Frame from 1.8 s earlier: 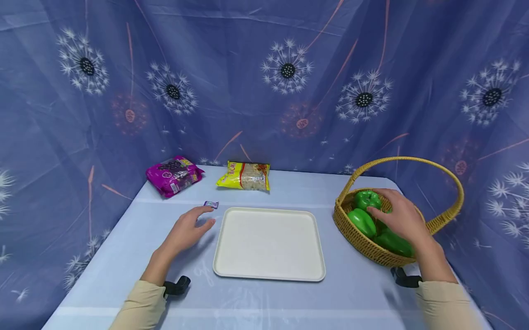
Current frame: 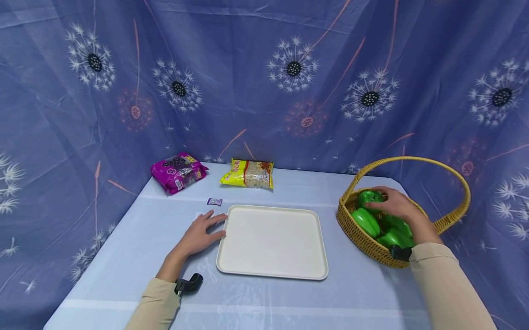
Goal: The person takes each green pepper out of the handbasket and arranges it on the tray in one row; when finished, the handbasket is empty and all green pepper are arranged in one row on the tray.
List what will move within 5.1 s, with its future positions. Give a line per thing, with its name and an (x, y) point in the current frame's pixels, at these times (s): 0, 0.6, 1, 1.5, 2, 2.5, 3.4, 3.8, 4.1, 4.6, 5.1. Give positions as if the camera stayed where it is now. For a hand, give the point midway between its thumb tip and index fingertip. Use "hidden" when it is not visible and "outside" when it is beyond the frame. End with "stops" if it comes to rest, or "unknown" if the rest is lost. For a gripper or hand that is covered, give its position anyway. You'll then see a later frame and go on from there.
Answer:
green bell pepper: (370, 202) (370, 201) (371, 201) (370, 200) (372, 198) (375, 196) (377, 199) (350, 197) (326, 196) (304, 198) (292, 201)
right hand: (371, 197) (372, 198) (372, 198) (372, 199) (374, 193) (377, 191) (381, 194) (352, 190) (327, 192) (303, 193) (289, 196)

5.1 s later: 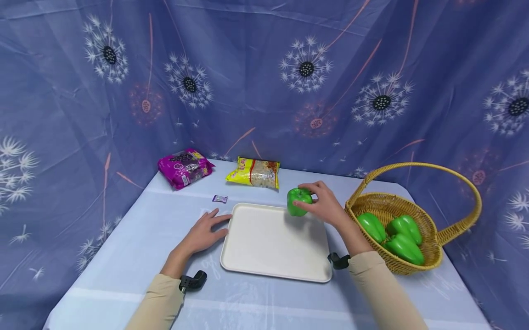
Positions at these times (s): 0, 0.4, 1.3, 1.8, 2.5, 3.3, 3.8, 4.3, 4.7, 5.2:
green bell pepper: (299, 202) (287, 203) (266, 204) (255, 203) (242, 202) stops
right hand: (296, 196) (284, 199) (263, 199) (250, 197) (238, 194) (249, 189) (271, 191) (301, 196) (319, 204) (344, 211)

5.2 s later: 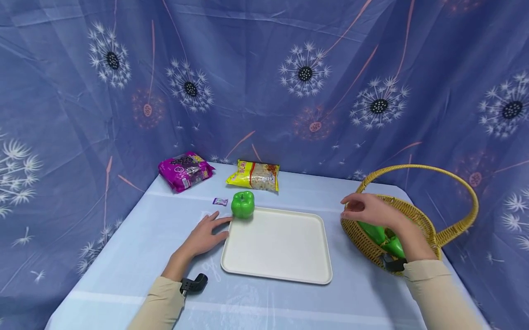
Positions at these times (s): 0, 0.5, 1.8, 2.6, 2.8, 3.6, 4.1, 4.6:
green bell pepper: (372, 232) (372, 232) (371, 229) (365, 215) (365, 216) (369, 221) stops
right hand: (343, 212) (362, 209) (366, 220) (366, 210) (365, 211) (368, 219) stops

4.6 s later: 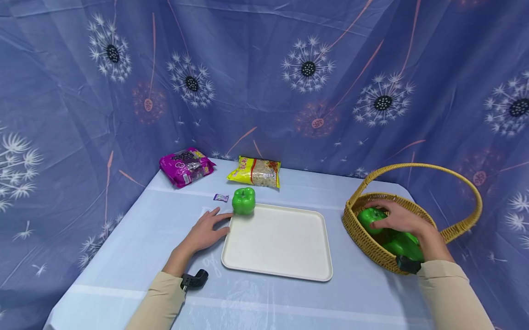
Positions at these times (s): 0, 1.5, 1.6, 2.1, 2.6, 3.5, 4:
green bell pepper: (372, 220) (371, 211) (371, 211) (363, 211) (345, 214) (317, 213) (305, 210)
right hand: (370, 218) (369, 208) (369, 207) (360, 206) (344, 210) (314, 209) (302, 206)

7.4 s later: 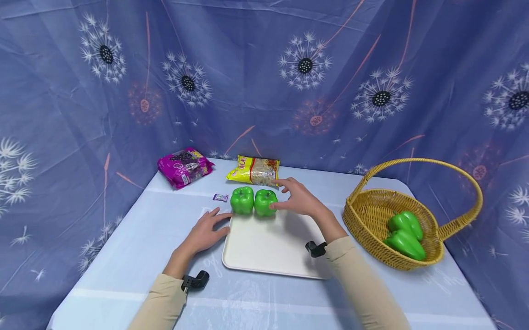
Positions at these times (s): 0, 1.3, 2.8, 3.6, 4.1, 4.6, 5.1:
green bell pepper: (406, 225) (406, 225) (404, 225) (404, 226) (406, 226) (404, 221) (399, 212)
right hand: (270, 195) (338, 203) (393, 208) (398, 215) (399, 219) (400, 212) (396, 201)

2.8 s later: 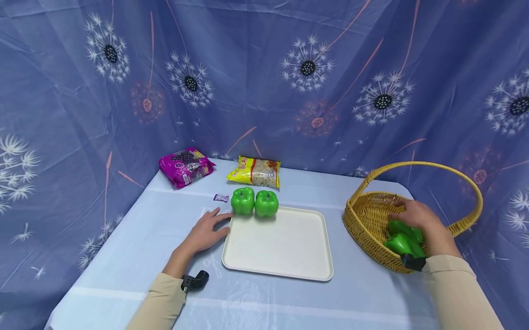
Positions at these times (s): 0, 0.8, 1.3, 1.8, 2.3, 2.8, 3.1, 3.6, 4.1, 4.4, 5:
green bell pepper: (404, 228) (405, 229) (406, 229) (404, 224) (400, 215) (391, 209) (385, 209) (377, 211) (361, 211) (351, 212) (329, 215)
right hand: (393, 211) (398, 218) (400, 222) (401, 215) (397, 204) (389, 200) (385, 200) (376, 203) (361, 204) (350, 206) (327, 209)

